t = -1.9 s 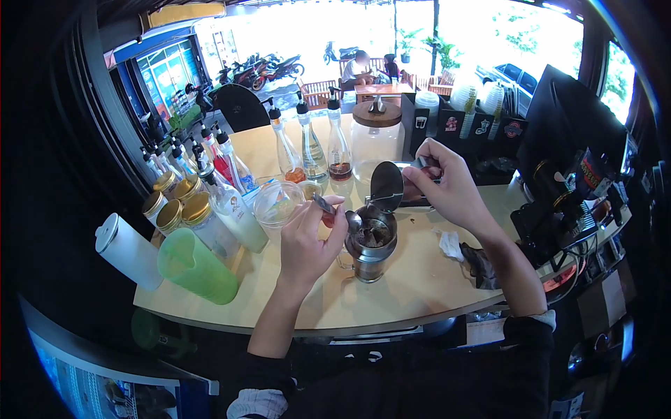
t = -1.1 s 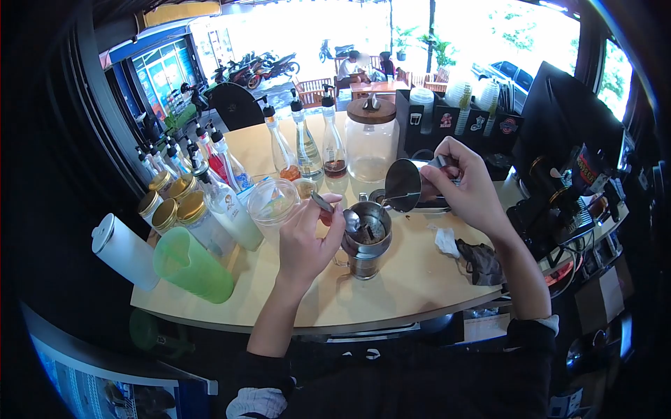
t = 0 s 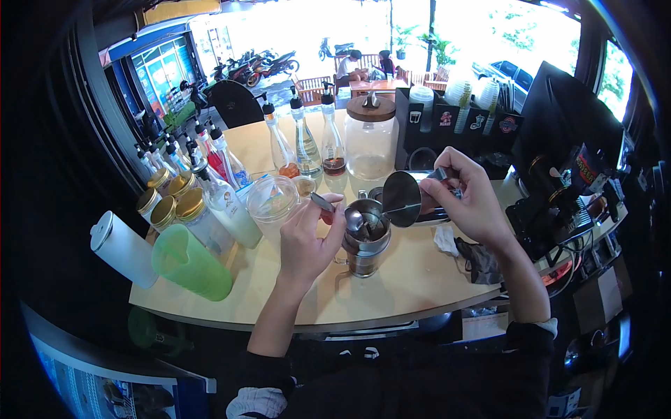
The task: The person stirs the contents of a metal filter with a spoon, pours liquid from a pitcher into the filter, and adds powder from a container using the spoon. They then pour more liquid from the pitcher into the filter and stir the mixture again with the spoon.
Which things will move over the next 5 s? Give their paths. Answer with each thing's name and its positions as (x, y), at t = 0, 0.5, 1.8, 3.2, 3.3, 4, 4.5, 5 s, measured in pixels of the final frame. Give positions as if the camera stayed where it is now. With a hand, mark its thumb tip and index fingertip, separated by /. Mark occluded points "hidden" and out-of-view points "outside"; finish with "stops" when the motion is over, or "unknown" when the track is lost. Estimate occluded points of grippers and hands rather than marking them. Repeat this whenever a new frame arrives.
stainless steel pitcher: (415, 198) (417, 203) (424, 233) stops
metal spoon: (338, 212) (330, 211) (386, 211) (402, 198) (399, 201) (398, 210) (395, 213) (398, 204)
metal coffee drip filter: (366, 225) (366, 225) (368, 228) (364, 215) stops
left hand: (340, 205)/(337, 195) (333, 210)/(335, 199) (384, 229)/(372, 203) (368, 239)/(363, 185) (369, 239)/(363, 186) (373, 233)/(352, 185) (372, 238)/(357, 189) (369, 240)/(363, 187)
right hand: (424, 179)/(440, 180) (435, 185)/(443, 192) (396, 222)/(393, 210) (416, 179)/(405, 186) (409, 183)/(399, 188) (405, 197)/(395, 197) (405, 200)/(394, 205) (407, 186)/(396, 198)

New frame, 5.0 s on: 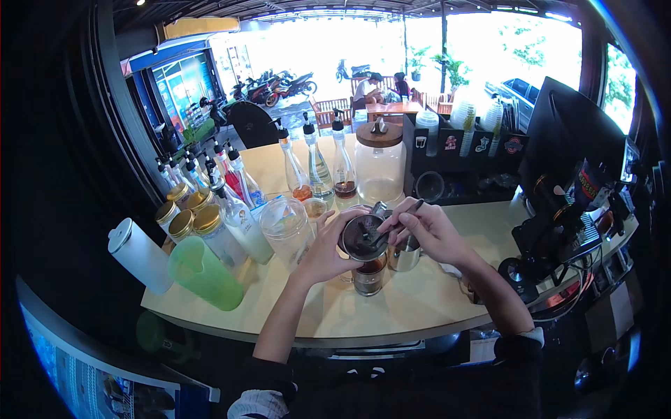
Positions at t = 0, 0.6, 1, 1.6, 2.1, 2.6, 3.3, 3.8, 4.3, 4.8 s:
stainless steel pitcher: (404, 255) (404, 255) (404, 255) (404, 255) (404, 255) (414, 245) (289, 214) (321, 214) (327, 214) (322, 212)
metal spoon: (394, 225) (427, 208) (419, 214) (399, 225) (355, 223) (339, 226) (342, 228) (342, 226) (332, 223) (334, 225)
left hand: (369, 259)/(364, 210) (374, 250)/(351, 206) (377, 257)/(354, 216) (368, 246)/(356, 211) (357, 224)/(358, 216) (343, 225)/(340, 215) (344, 226)/(341, 215) (345, 224)/(342, 212) (335, 221)/(331, 209) (335, 224)/(331, 211)
right hand: (403, 209)/(393, 220) (457, 192)/(445, 195) (446, 198)/(434, 202) (404, 218)/(397, 215) (422, 222)/(423, 216) (435, 231)/(434, 238) (413, 187)/(426, 190) (400, 193)/(416, 192) (398, 191)/(413, 190) (394, 185)/(407, 186)

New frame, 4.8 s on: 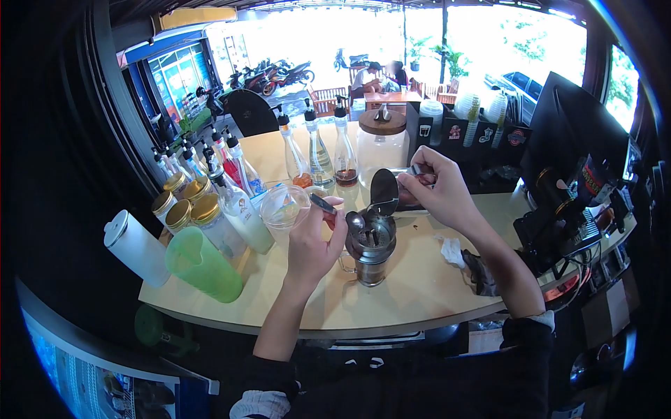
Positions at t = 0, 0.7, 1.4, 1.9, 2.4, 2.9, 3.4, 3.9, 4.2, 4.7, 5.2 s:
stainless steel pitcher: (399, 192) (419, 201) (426, 233) (423, 236) (420, 236) (417, 237) (417, 237) (416, 237) (416, 237) (415, 236) (414, 229)
metal spoon: (339, 214) (343, 213) (407, 254) (408, 267) stops
left hand: (342, 212)/(337, 198) (346, 212)/(343, 199) (406, 265)/(410, 253) (405, 279)/(410, 265) (417, 279)/(416, 269) (390, 247)/(357, 210) (385, 240)/(357, 201) (374, 249)/(357, 199) (382, 245)/(357, 203) (383, 251)/(356, 210) (291, 238)/(254, 213)
right hand: (402, 172)/(416, 174) (426, 179)/(438, 182) (440, 215)/(445, 222) (438, 223)/(443, 229) (437, 227)/(438, 234) stops

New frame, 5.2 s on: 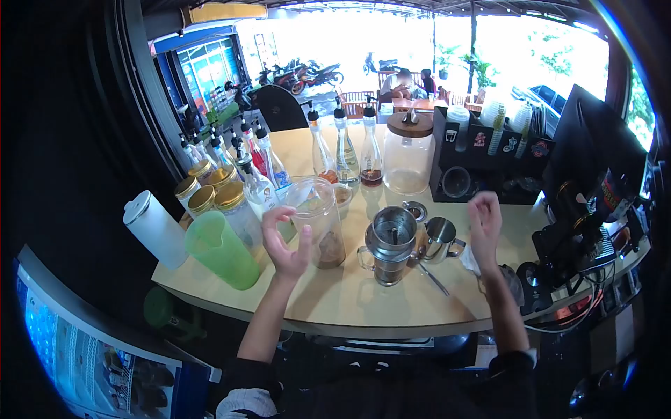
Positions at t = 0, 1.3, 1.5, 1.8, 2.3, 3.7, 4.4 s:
clear plastic powder container: (318, 221) (347, 236) (347, 235) (345, 235) (344, 235) (324, 223) (323, 224)
white plastic spoon: hidden hidden hidden hidden hidden (399, 205) (422, 210)
left hand: (314, 228)/(279, 200) (339, 269)/(325, 220) (339, 270)/(324, 221) (338, 269)/(324, 220) (339, 270)/(324, 221) (339, 263)/(321, 222) (340, 262)/(329, 228)
right hand: (468, 202)/(475, 199) (340, 245)/(338, 241) (332, 246)/(331, 241) (340, 246)/(338, 242) (338, 234)/(335, 235) (419, 208)/(419, 202) (445, 221)/(442, 211)

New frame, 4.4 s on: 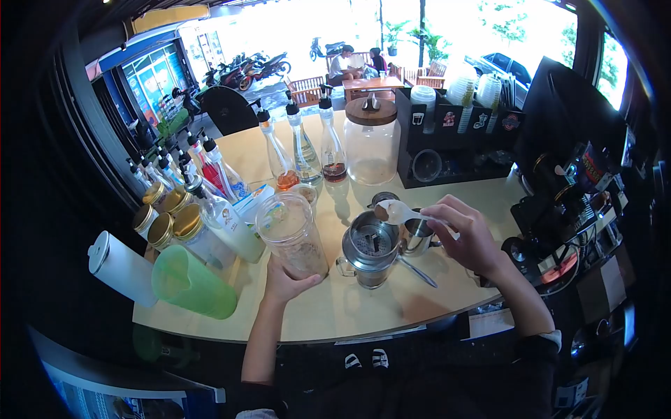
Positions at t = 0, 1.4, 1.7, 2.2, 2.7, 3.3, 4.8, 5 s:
white plastic spoon: (404, 214) (403, 218) (391, 238) (388, 234) (389, 230) (331, 212) hidden hidden
left hand: (319, 275)/(300, 240) (321, 277)/(298, 239) (320, 276)/(297, 238) (322, 277)/(297, 238) (322, 277)/(297, 238) (319, 275)/(292, 234) (377, 262)/(354, 208) (372, 264)/(355, 217)
right hand: (431, 222)/(426, 211) (434, 228)/(426, 216) (422, 251)/(411, 235) (424, 251)/(407, 230) (426, 252)/(409, 231) (381, 224)/(360, 203) (434, 232)/(434, 231) (435, 232)/(434, 237)

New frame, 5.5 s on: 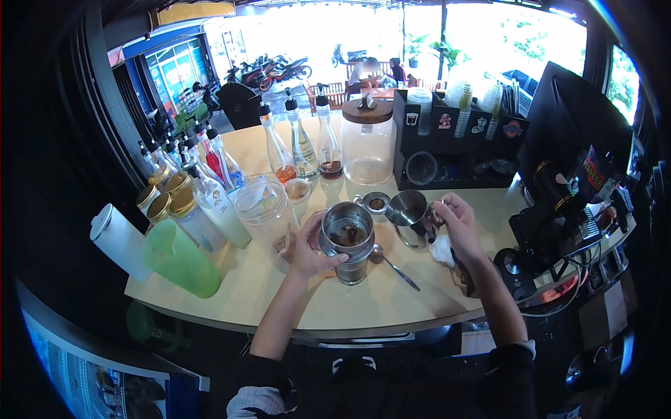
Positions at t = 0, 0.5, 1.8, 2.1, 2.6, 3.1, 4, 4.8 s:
stainless steel pitcher: (412, 218) (394, 193) (382, 193) (383, 193) (377, 190) (385, 185) (386, 183) (378, 190)
right hand: (436, 201)/(435, 207) (404, 168)/(416, 171) (383, 169)/(397, 168) (383, 170)/(398, 169) (378, 167)/(390, 163) (384, 162)/(401, 159) (385, 161)/(403, 159) (378, 167)/(393, 165)

